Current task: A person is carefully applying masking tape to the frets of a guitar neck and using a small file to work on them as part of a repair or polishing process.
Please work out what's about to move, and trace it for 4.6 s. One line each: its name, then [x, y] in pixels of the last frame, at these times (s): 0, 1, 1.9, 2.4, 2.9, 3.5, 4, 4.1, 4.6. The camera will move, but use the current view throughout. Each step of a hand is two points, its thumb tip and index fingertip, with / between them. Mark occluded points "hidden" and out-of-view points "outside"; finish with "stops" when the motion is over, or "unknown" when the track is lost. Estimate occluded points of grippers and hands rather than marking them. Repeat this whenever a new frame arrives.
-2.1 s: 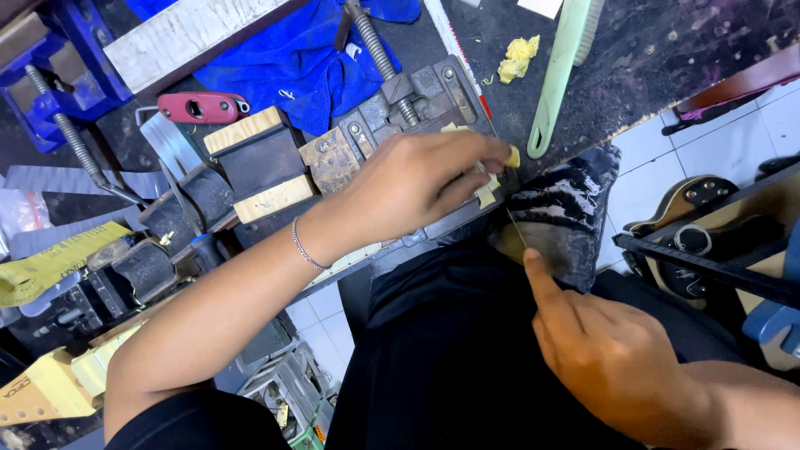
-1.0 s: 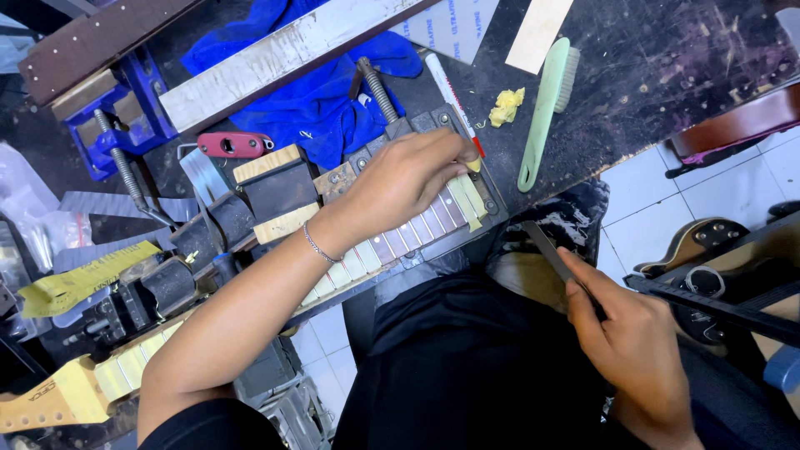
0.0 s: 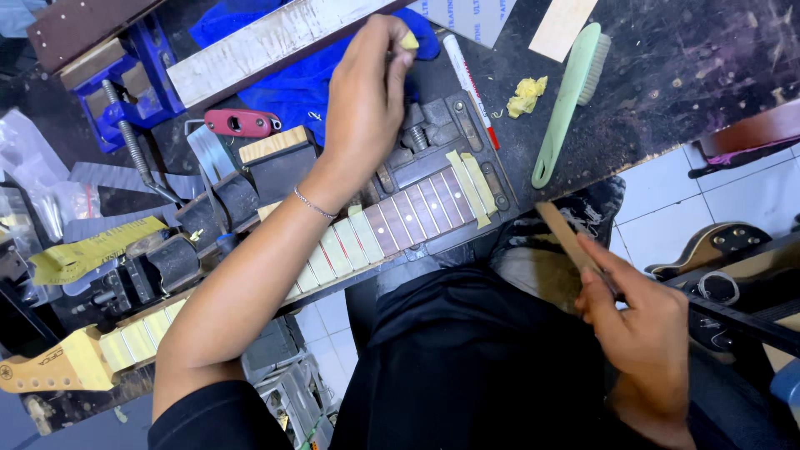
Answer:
snap-off utility blade: [565, 236] [620, 120] [615, 129] stops
left hand: [402, 60]/[405, 56] [446, 156]/[452, 103] [401, 173]/[419, 148] [412, 153]/[426, 137] [439, 178]/[446, 127] [395, 182]/[410, 169] [434, 166]/[437, 141] [441, 169]/[447, 139] [429, 150]/[442, 121]
right hand: [589, 271]/[591, 230] [607, 149]/[651, 115] [483, 214]/[510, 140] [501, 198]/[522, 149] [433, 187]/[434, 159] [524, 148]/[509, 168] [463, 166]/[456, 155] [447, 171]/[441, 151] [442, 142]/[437, 141]

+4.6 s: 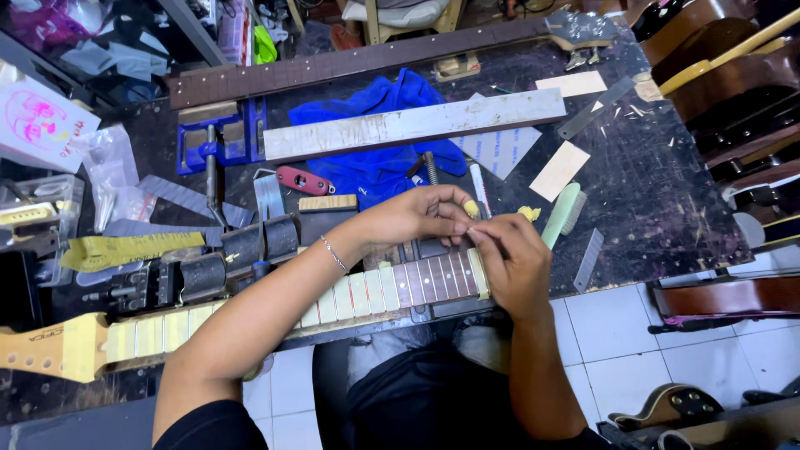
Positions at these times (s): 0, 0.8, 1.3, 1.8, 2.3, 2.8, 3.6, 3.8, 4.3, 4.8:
strip of yellow masking tape: [389, 288] [389, 288] [389, 288] [385, 296] [380, 352] [466, 298] [474, 277] stops
left hand: [464, 234]/[475, 217] [380, 259]/[402, 248] [379, 267]/[403, 241] [373, 283]/[397, 259] [370, 346]/[405, 322] [458, 279]/[458, 255] [464, 248]/[464, 234] stops
right hand: [476, 229]/[473, 228] [501, 213]/[492, 203] [530, 217]/[531, 192] [502, 265]/[501, 246] [385, 355]/[388, 351] [470, 322]/[464, 333] [483, 297]/[472, 316] stops

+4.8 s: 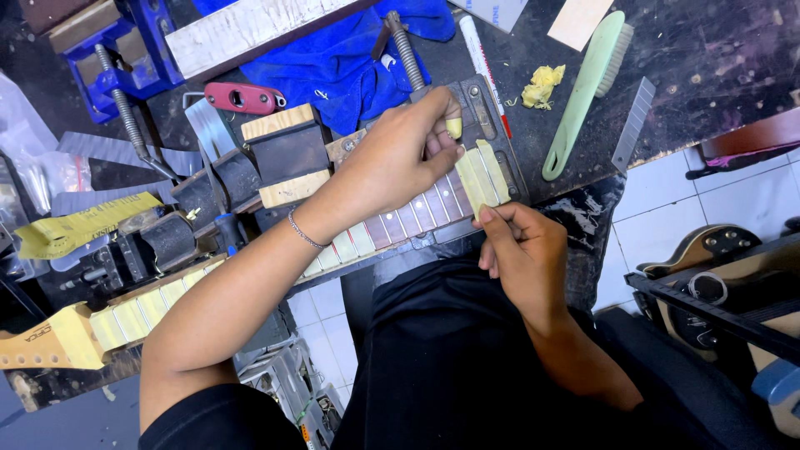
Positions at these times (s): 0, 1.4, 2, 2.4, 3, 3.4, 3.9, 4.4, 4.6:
strip of yellow masking tape: [471, 185] [479, 196] [478, 201] [478, 181] [479, 180] [484, 179] [480, 192] stops
left hand: [452, 154]/[453, 132] [470, 163]/[482, 161] [477, 176]/[477, 179] [490, 194]/[478, 199] [494, 201]/[486, 204] [486, 193]/[476, 202] [487, 200]/[480, 209] [482, 197]/[482, 207] [484, 198]/[486, 213]
right hand: [483, 209]/[473, 227] [488, 210]/[475, 225] [488, 211]/[476, 226] [493, 212]/[479, 229] [493, 211]/[481, 232] [495, 213]/[481, 233] [546, 204]/[532, 207] [546, 191]/[543, 182] [534, 189]/[535, 175]

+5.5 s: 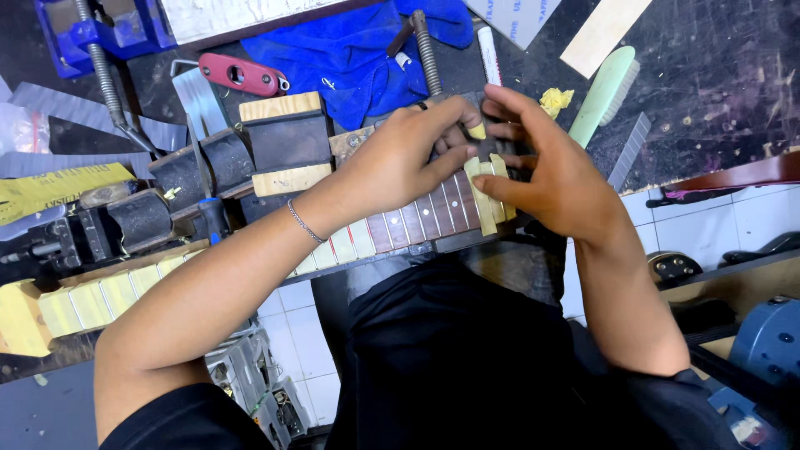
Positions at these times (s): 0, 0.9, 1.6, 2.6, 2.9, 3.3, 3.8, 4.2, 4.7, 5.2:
left hand: [474, 152]/[472, 136] [469, 147]/[470, 136] [469, 153]/[446, 90] [455, 152]/[457, 114] [454, 153]/[462, 123] stops
right hand: [477, 179]/[489, 90] [481, 179]/[480, 86] [490, 226]/[490, 114] [483, 180]/[489, 129] [483, 176]/[485, 124] [481, 175]/[485, 122] [496, 241]/[489, 140] [490, 224]/[495, 129] [476, 178]/[483, 110] [483, 175]/[479, 116]

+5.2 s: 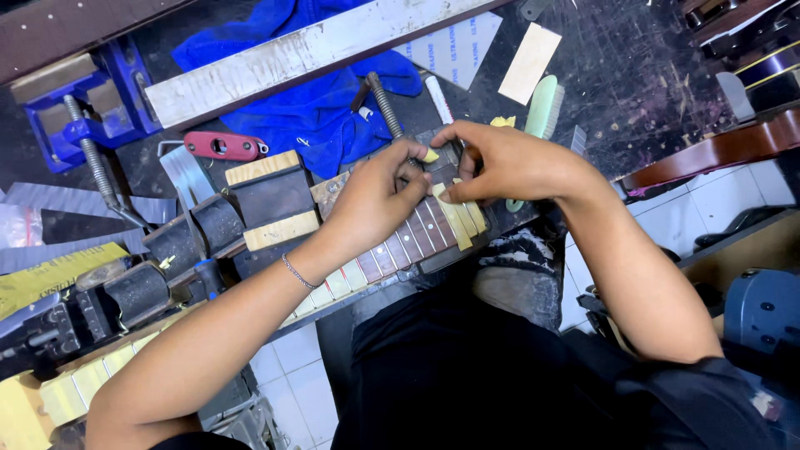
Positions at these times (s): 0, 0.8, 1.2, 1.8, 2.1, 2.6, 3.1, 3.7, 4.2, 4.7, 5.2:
snap-off utility blade: [579, 141] [579, 141] [578, 162] [588, 167] [556, 180] [472, 233] [483, 237] [495, 222] [476, 220] stops
left hand: [423, 179]/[427, 157] [425, 180]/[429, 159] [425, 181]/[428, 159] [424, 180]/[427, 159] [435, 173]/[432, 143] [453, 198]/[450, 152] [464, 209]/[460, 163] [421, 154]/[426, 138] [436, 189]/[436, 158] stops
right hand: [449, 196]/[438, 148] [477, 267]/[463, 165] [577, 201]/[596, 170] [594, 190]/[625, 163] [567, 217]/[589, 176] [491, 271]/[497, 223] [493, 261]/[486, 218] [516, 255]/[511, 216] [500, 251]/[489, 215] [499, 246]/[483, 210] [501, 244]/[482, 210]

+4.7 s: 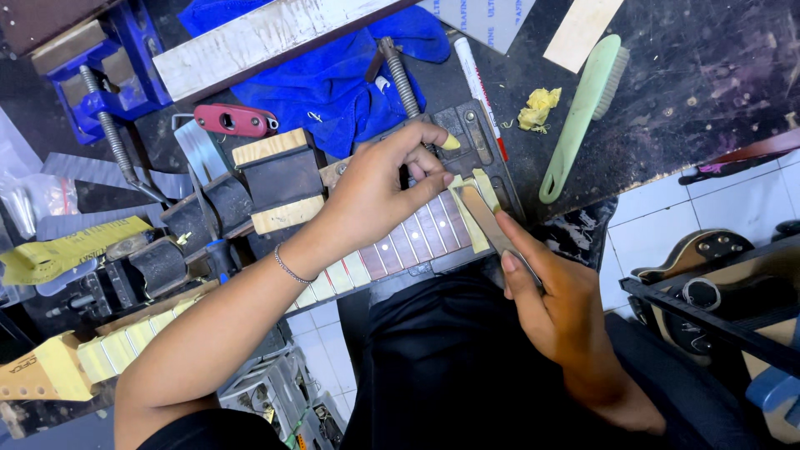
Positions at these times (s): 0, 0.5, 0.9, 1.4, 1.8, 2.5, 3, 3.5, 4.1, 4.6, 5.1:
snap-off utility blade: [489, 224] [486, 222] [489, 226] [500, 257] [505, 291] [516, 285] [513, 290] [456, 240] [484, 249] [458, 255] [437, 229]
left hand: [444, 185]/[449, 147] [442, 184]/[449, 146] [447, 180]/[447, 147] [448, 180]/[446, 148] [467, 251]/[485, 209] [434, 160]/[435, 130] [382, 105]/[387, 89] [432, 163]/[439, 153] [444, 198]/[453, 158] [441, 184]/[455, 148] [441, 183]/[446, 148]
right hand: [515, 257]/[500, 213] [517, 255]/[498, 214] [519, 266]/[502, 222] [536, 308]/[522, 259] [541, 335]/[522, 287] [555, 330]/[542, 281] [548, 334]/[540, 281] [493, 294]/[462, 255] [511, 304]/[497, 260] [505, 308]/[469, 267] [483, 281]/[452, 240]

